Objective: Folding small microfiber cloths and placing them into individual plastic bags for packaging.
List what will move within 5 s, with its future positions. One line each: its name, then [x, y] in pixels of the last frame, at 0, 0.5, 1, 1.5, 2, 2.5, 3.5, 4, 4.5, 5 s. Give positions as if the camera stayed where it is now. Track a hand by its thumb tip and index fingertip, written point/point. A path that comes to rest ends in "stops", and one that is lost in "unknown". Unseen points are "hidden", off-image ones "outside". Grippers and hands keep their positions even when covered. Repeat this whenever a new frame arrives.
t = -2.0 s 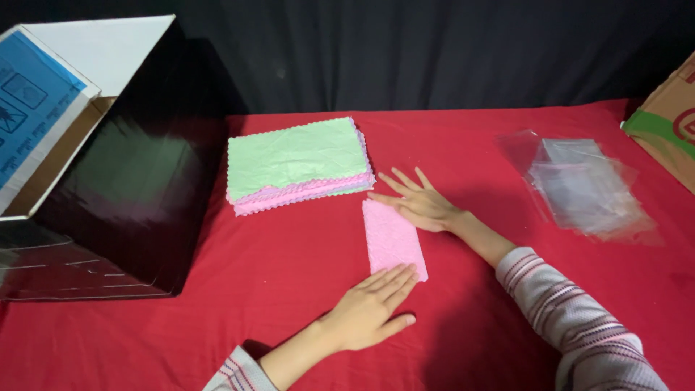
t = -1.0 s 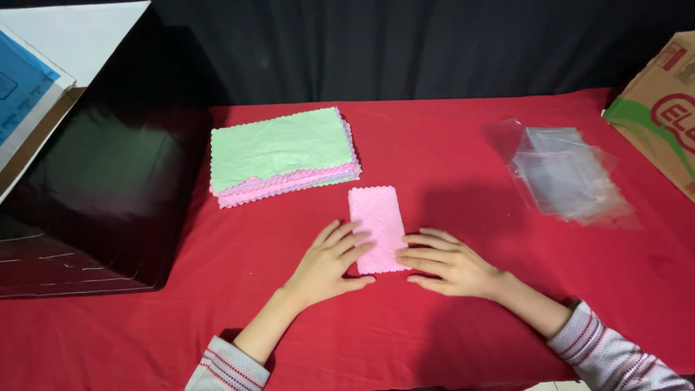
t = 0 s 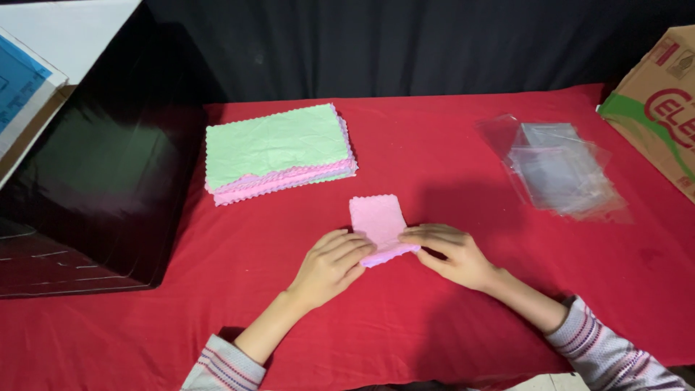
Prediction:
pink microfiber cloth: [381, 230] [398, 269] [384, 230] [381, 227] [381, 227] [381, 227] [381, 227] [380, 224] [384, 228] [385, 234]
left hand: [370, 264]/[375, 247] [376, 240]/[375, 228] [362, 201]/[357, 197] [396, 288]/[405, 250] [396, 306]/[403, 263] [397, 306]/[403, 263] [374, 267]/[369, 247] [374, 265]/[369, 249] [361, 255]/[370, 243] [368, 259]/[373, 251]
right hand: [414, 248]/[402, 238] [432, 231]/[423, 222] [398, 195]/[395, 186] [401, 233]/[378, 221] [397, 198]/[376, 184] [379, 235]/[354, 230] [396, 285]/[376, 250] [409, 262]/[393, 250] [411, 256]/[398, 240] [410, 254]/[402, 243]

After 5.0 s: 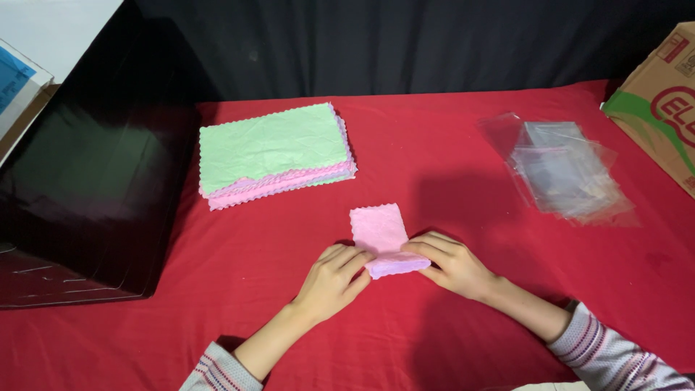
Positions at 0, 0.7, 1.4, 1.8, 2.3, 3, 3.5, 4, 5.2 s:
left hand: [368, 267]/[373, 259] [362, 249]/[356, 253] [358, 218]/[350, 225] [356, 218]/[352, 214] [352, 216]/[353, 213] [350, 219]/[351, 206] [391, 250]/[372, 215] [378, 270]/[371, 219] [366, 225]/[356, 207]
right hand: [412, 262]/[403, 250] [412, 251]/[410, 245] [403, 231]/[401, 232] [405, 225]/[402, 226] [388, 234]/[379, 209] [379, 249]/[371, 220] [378, 253]/[372, 220] [381, 263]/[379, 216] [398, 221]/[396, 204]

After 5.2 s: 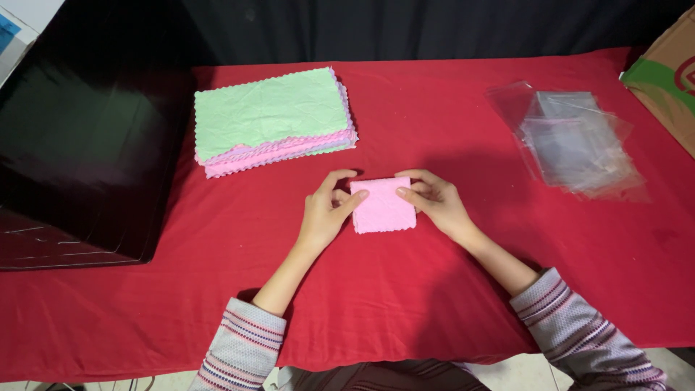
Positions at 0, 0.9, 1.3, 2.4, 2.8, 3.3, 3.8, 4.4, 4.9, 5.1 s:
clear plastic bag: hidden hidden hidden [576, 153] [576, 149] [572, 134] [411, 218] [398, 210] [375, 181] [377, 187]
left hand: [366, 195]/[356, 177] [391, 221]/[373, 186] [382, 220]/[369, 188] [340, 202]/[324, 178] [339, 205]/[323, 178] [344, 201]/[326, 176] [369, 198]/[360, 162] [360, 195]/[363, 180] [359, 189]/[356, 182] [364, 192]/[361, 187]
right hand: [400, 191]/[398, 175] [378, 223]/[375, 186] [380, 230]/[385, 189] [570, 162]/[590, 149] [580, 165]/[597, 154] [545, 140]/[548, 129] [428, 224]/[420, 216] [430, 209]/[421, 195] [375, 237]/[367, 203] [375, 238]/[367, 205]

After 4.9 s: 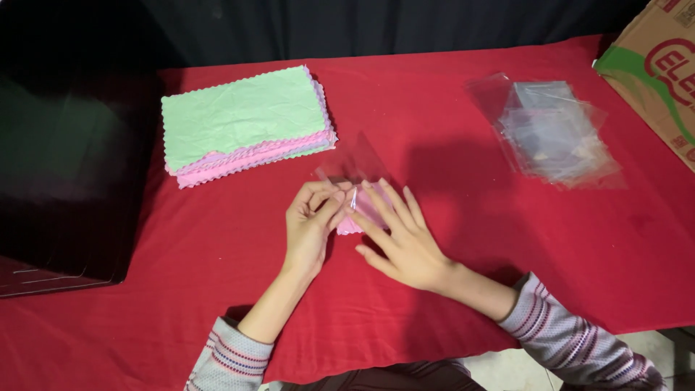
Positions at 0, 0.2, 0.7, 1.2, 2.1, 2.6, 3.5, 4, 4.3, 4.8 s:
clear plastic bag: [356, 185] [359, 191] [363, 188] [371, 191] [349, 183] [341, 182] [353, 188] [357, 192] [358, 197] [364, 206]
left hand: [340, 193]/[337, 187] [346, 197]/[342, 191] [347, 202]/[337, 192] [370, 227]/[385, 213] [339, 189]/[342, 190] [330, 187]/[330, 185] [338, 192]/[344, 167] [337, 191]/[341, 163] [345, 198]/[348, 167] [369, 217]/[370, 187]
right hand: [359, 242]/[349, 208] [360, 243]/[349, 210] [364, 239]/[356, 207] [397, 205]/[392, 171] [395, 215]/[402, 190] [382, 227]/[364, 210] [381, 238]/[356, 211] [364, 265]/[355, 208] [361, 276]/[353, 210] [362, 282]/[355, 214]

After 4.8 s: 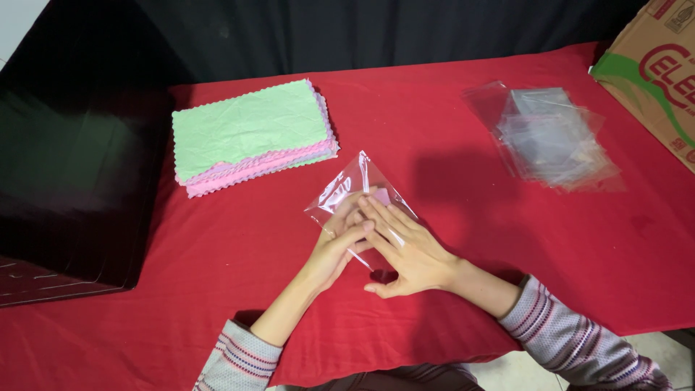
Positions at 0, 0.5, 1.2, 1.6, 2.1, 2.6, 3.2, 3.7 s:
clear plastic bag: [364, 212] [367, 215] [373, 219] [374, 220] [357, 207] [309, 182] [304, 176] [305, 175]
left hand: [369, 222]/[370, 193] [381, 230]/[379, 193] [386, 243]/[378, 197] [383, 240]/[378, 200] [368, 219]/[364, 184] [310, 184]/[300, 150] stops
right hand: [363, 286]/[356, 219] [363, 284]/[356, 217] [362, 283]/[353, 216] [362, 281]/[354, 214] [362, 279]/[355, 218] [401, 199]/[397, 182] [382, 205]/[388, 185] [378, 215]/[383, 181]

